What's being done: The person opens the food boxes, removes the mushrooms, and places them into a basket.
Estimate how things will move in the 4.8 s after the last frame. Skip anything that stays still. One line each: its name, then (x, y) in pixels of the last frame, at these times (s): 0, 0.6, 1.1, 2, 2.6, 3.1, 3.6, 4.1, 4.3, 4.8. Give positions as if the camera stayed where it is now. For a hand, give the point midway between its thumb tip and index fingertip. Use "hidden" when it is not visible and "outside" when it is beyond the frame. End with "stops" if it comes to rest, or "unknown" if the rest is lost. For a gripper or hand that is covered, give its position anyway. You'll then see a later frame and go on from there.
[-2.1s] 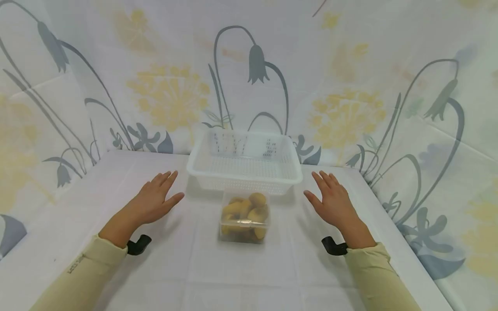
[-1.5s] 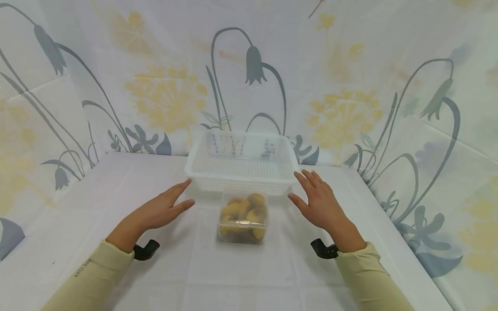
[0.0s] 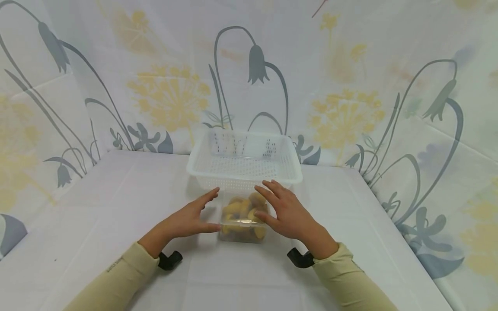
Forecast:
left hand: (224, 206) (228, 208) (231, 207) (233, 206) (234, 207) (234, 208) (234, 208) (234, 208) (232, 208) (230, 208)
right hand: (258, 201) (248, 208) (241, 215) (236, 214) (236, 216) (236, 216) (237, 213) (239, 209) (242, 205) (253, 182)

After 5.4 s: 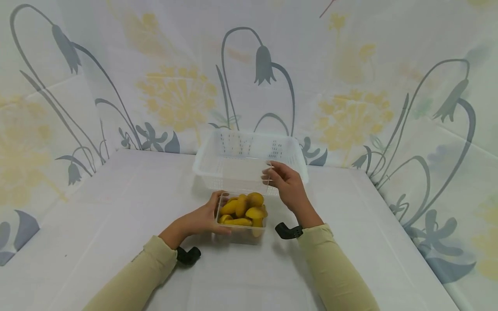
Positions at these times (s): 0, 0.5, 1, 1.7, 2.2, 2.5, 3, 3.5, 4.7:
small yellow mushroom: (256, 217) (256, 217) (256, 217) (256, 217) (256, 217) (256, 217) (251, 216) (251, 215) (276, 185)
right hand: (269, 167) (269, 166) (268, 170) (258, 183) (250, 205) (247, 210) (246, 214) (247, 211) (276, 181)

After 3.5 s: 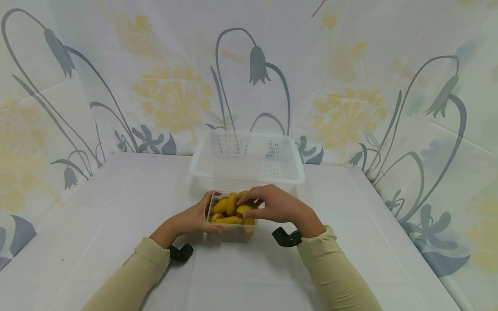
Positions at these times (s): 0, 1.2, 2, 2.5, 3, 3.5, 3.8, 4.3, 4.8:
small yellow mushroom: (247, 213) (271, 183) (281, 170) (279, 168) (277, 166) (280, 169) (282, 171) (281, 171) (266, 170)
right hand: (243, 211) (271, 180) (282, 168) (279, 166) (280, 164) (281, 168) stops

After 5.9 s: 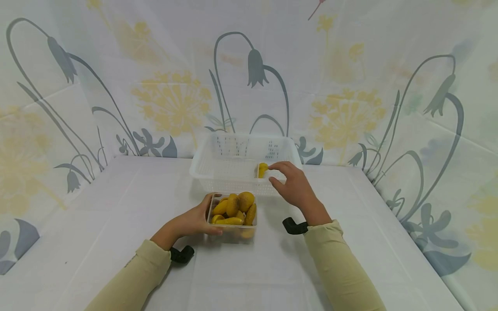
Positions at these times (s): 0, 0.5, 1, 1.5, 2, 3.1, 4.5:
long thick-stemmed yellow mushroom: (226, 206) (226, 206) (226, 206) (226, 206) (226, 205) (226, 205) (241, 187)
right hand: (271, 173) (260, 179) (249, 185) (239, 195) (232, 203) (230, 204) (247, 185)

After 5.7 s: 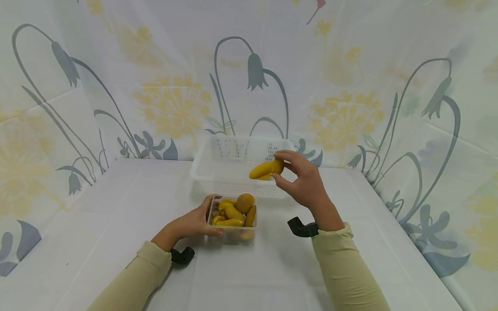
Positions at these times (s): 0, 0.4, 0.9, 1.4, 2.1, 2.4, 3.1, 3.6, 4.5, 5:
long thick-stemmed yellow mushroom: (267, 168) (278, 163) (279, 164) (279, 168) (280, 170) (268, 190) stops
right hand: (277, 166) (288, 160) (289, 161) (287, 165) (286, 169) (287, 170) (281, 173) (273, 175) (252, 192) (243, 202)

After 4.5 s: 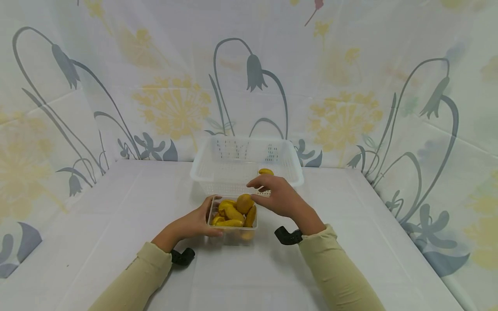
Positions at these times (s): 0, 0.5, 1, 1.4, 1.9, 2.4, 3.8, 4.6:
curved yellow mushroom: (228, 223) (228, 223) (228, 223) (228, 223) (226, 223) (226, 222) (233, 207) (248, 190)
right hand: (251, 192) (243, 202) (237, 214) (235, 220) (234, 222) (233, 221) (244, 201) (263, 184)

